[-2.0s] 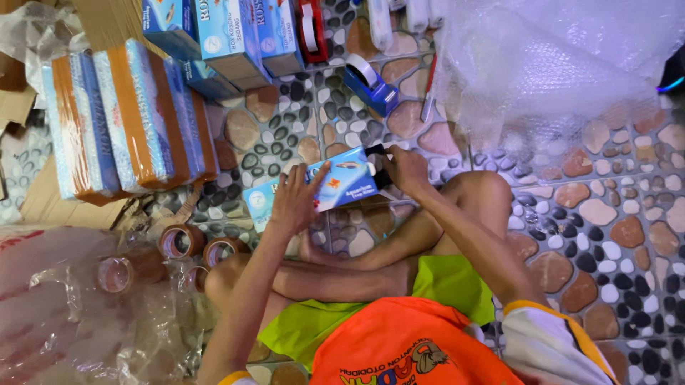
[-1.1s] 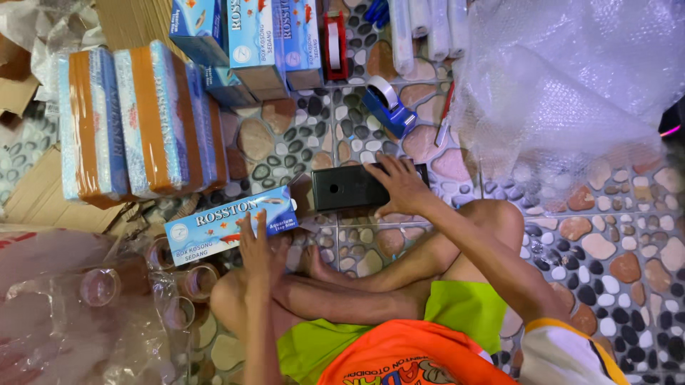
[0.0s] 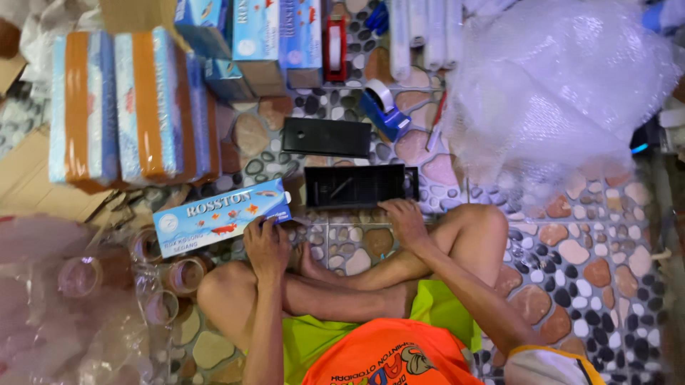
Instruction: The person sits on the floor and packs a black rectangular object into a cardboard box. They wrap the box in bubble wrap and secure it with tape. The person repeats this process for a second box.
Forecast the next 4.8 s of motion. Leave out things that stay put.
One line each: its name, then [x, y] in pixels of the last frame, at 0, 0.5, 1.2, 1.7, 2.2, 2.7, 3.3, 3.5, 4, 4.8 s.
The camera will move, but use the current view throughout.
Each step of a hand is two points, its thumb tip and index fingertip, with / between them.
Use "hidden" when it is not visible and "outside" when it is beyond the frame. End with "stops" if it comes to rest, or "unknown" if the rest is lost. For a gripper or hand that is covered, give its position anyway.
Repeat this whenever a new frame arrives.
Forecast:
blue Rosston cardboard box: [222, 217] [222, 217] [239, 204] stops
large plastic bag of filter pads: [64, 299] [64, 299] [64, 299] outside outside outside outside outside outside outside
left hand: [277, 227]/[275, 219] [275, 234]/[272, 224] [98, 336]/[88, 332] [108, 310]/[65, 322] [66, 293]/[53, 278] outside outside outside outside outside
right hand: [383, 213]/[379, 201] [380, 208]/[380, 200] [401, 198]/[399, 196] [400, 199]/[398, 197] [399, 199]/[398, 196] [277, 254]/[277, 248] [41, 348]/[52, 330] [72, 334]/[78, 333] [88, 350]/[97, 339] [98, 364]/[111, 342]

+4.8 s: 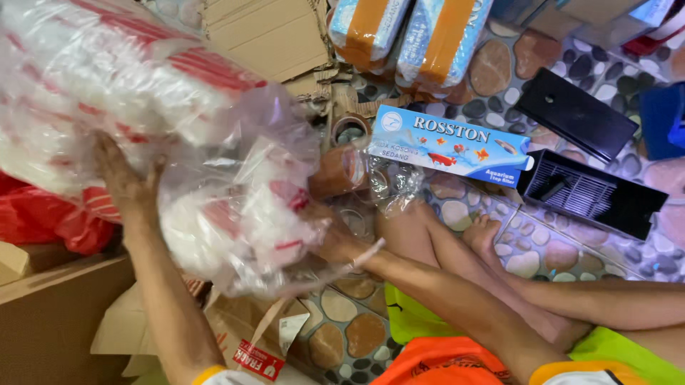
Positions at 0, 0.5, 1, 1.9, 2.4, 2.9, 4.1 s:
large plastic bag of filter pads: [139, 128] [173, 113] [283, 162] hidden hidden [294, 184] [294, 184]
red and white filter pad packet: [273, 209] [296, 203] [445, 200] hidden hidden [531, 323] outside
left hand: [163, 159]/[103, 135] [150, 154]/[99, 128] [456, 252]/[448, 150] unknown
right hand: [288, 239]/[294, 223] [332, 237]/[329, 231] [489, 208]/[469, 193] outside outside outside outside

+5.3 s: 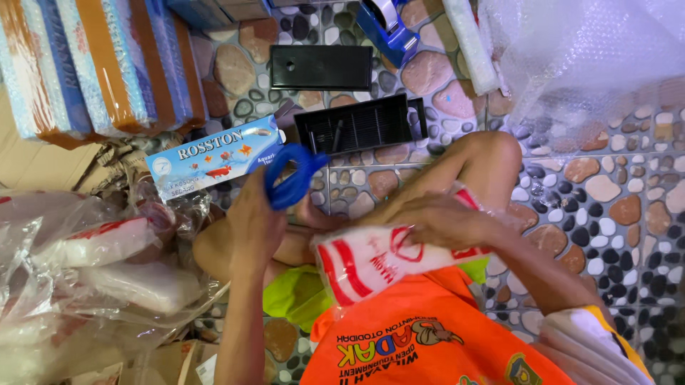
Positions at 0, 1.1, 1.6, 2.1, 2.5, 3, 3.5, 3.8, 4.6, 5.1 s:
black plastic filter lid: [320, 67] [320, 67] [320, 67] [320, 67] [320, 67] [320, 67] [320, 67] [321, 64] [356, 126] [353, 135]
red and white filter pad packet: [396, 251] [350, 115] [348, 129] [358, 131] [359, 121] [368, 124] [364, 126] [359, 121] hidden hidden
left hand: [294, 190]/[271, 170] [344, 146]/[322, 115] [345, 140]/[341, 124] [375, 134]/[341, 125] [372, 135]/[338, 120] [370, 129]/[337, 117] [372, 132]/[340, 119] [373, 137]/[339, 117] [356, 153]/[336, 138] [321, 149]/[298, 145]
right hand: [400, 242]/[390, 226] [381, 128]/[367, 126] [380, 135]/[366, 122] [393, 137]/[384, 123] [374, 132]/[377, 128] [409, 129]/[407, 125] [398, 135]/[398, 115] [337, 88]/[334, 62] [390, 147]/[364, 101] [385, 157]/[357, 118]

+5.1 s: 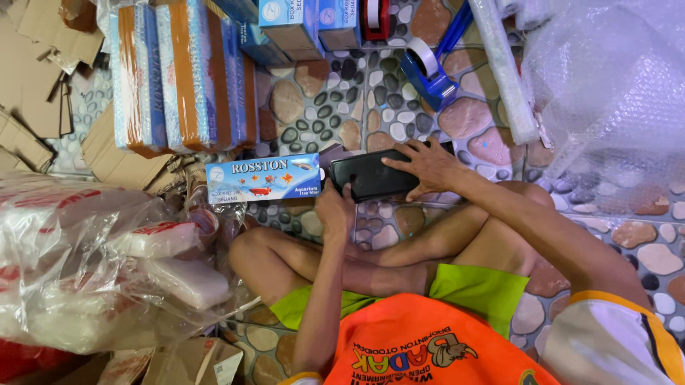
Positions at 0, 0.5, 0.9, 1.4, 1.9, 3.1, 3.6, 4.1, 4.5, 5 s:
blue Rosston cardboard box: [263, 179] [263, 179] [263, 179] [263, 179] [263, 179] [264, 181] [307, 191] [376, 173] [352, 186] [342, 210]
black plastic filter tray: [387, 175] [385, 175] [385, 178] [383, 177] [386, 174] [373, 185] [426, 161] [367, 169] [344, 194] hidden
black plastic filter lid: [382, 172] [379, 173] [377, 175] [375, 174] [379, 172] [368, 181] [404, 168] hidden hidden hidden
left hand: [348, 183]/[328, 178] [350, 188]/[332, 176] [345, 178]/[330, 173] [342, 178]/[325, 172] [350, 178]/[323, 167] [316, 201]/[304, 149] [372, 210]/[339, 156] [374, 195]/[324, 181] [376, 233]/[297, 203] [352, 245]/[327, 206]
right hand: [407, 198]/[384, 160] [405, 198]/[381, 163] [405, 195]/[380, 165] [400, 196]/[374, 157] [415, 201]/[381, 155] [388, 211]/[370, 164] [412, 217]/[349, 156] [330, 230]/[343, 190] [399, 204]/[418, 176] [343, 192]/[347, 177]

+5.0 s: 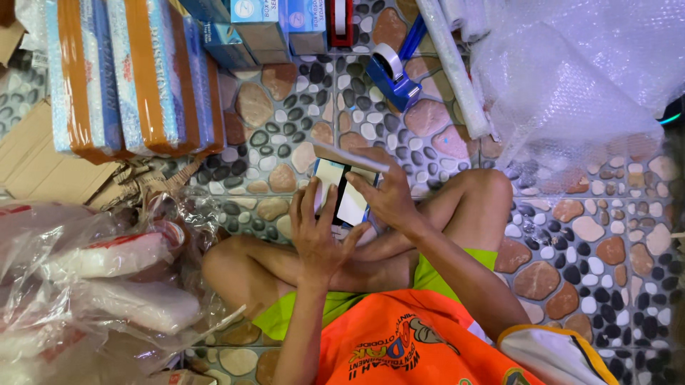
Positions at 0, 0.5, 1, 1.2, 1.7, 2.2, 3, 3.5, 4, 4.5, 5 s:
blue Rosston cardboard box: [345, 192] [339, 194] [342, 195] [342, 196] [340, 195] [338, 195] [334, 191] [315, 142] [335, 229] [352, 306] [352, 306]
bubble wrap sheet: [573, 96] [573, 96] [573, 96] [573, 96] [573, 96] [573, 96] [573, 96] [583, 86] [560, 128] [390, 132] [298, 145]
left hand: [364, 223]/[334, 186] [336, 222]/[299, 211] [345, 239]/[321, 212] [343, 240]/[323, 223] [338, 235]/[337, 221] [327, 234]/[337, 226] [338, 226]/[294, 204] [350, 177]/[302, 135] unknown
right hand: [347, 173]/[351, 157] [339, 224]/[331, 192] [341, 263]/[325, 204] [342, 264]/[325, 202] [339, 252]/[326, 201] [337, 248]/[325, 199] [345, 240]/[335, 193] [512, 143]/[566, 121] [568, 127]/[577, 125] [329, 43]/[340, 10] [386, 93]/[406, 47]

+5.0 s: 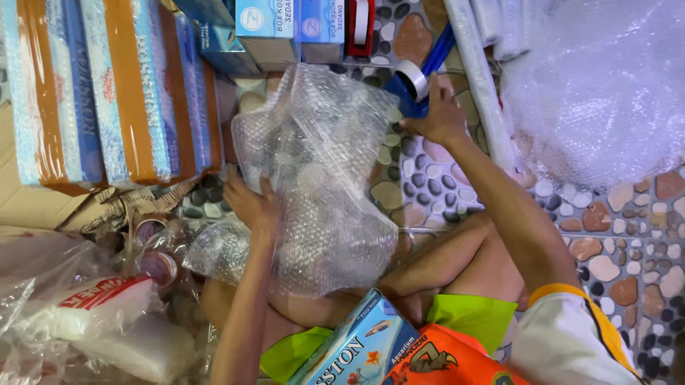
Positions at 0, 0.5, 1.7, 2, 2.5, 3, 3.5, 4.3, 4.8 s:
blue Rosston cardboard box: [359, 344] [359, 344] [345, 334] [360, 186] [380, 156] [370, 201] [370, 201] [370, 201] [333, 225]
bubble wrap sheet: [310, 182] [349, 163] [353, 173] [348, 162] [358, 156] [366, 161] [352, 157] [345, 161] [332, 175]
blue tape dispenser: [410, 90] [469, 83] [478, 90] stops
left hand: [267, 177]/[245, 165] [386, 197]/[360, 157] [350, 384]/[312, 312] [350, 210]/[378, 151] [367, 190]/[379, 130] [320, 250]/[319, 248] [300, 234]/[299, 230] [278, 191]/[277, 194] [269, 210]/[256, 198]
right hand: [408, 119]/[435, 70] [468, 110]/[499, 78] [377, 251]/[374, 248] [371, 252]/[376, 249] [370, 250]/[373, 248] [377, 244]/[383, 243] [381, 220]/[384, 220] [358, 182]/[369, 173] [342, 187]/[353, 177]

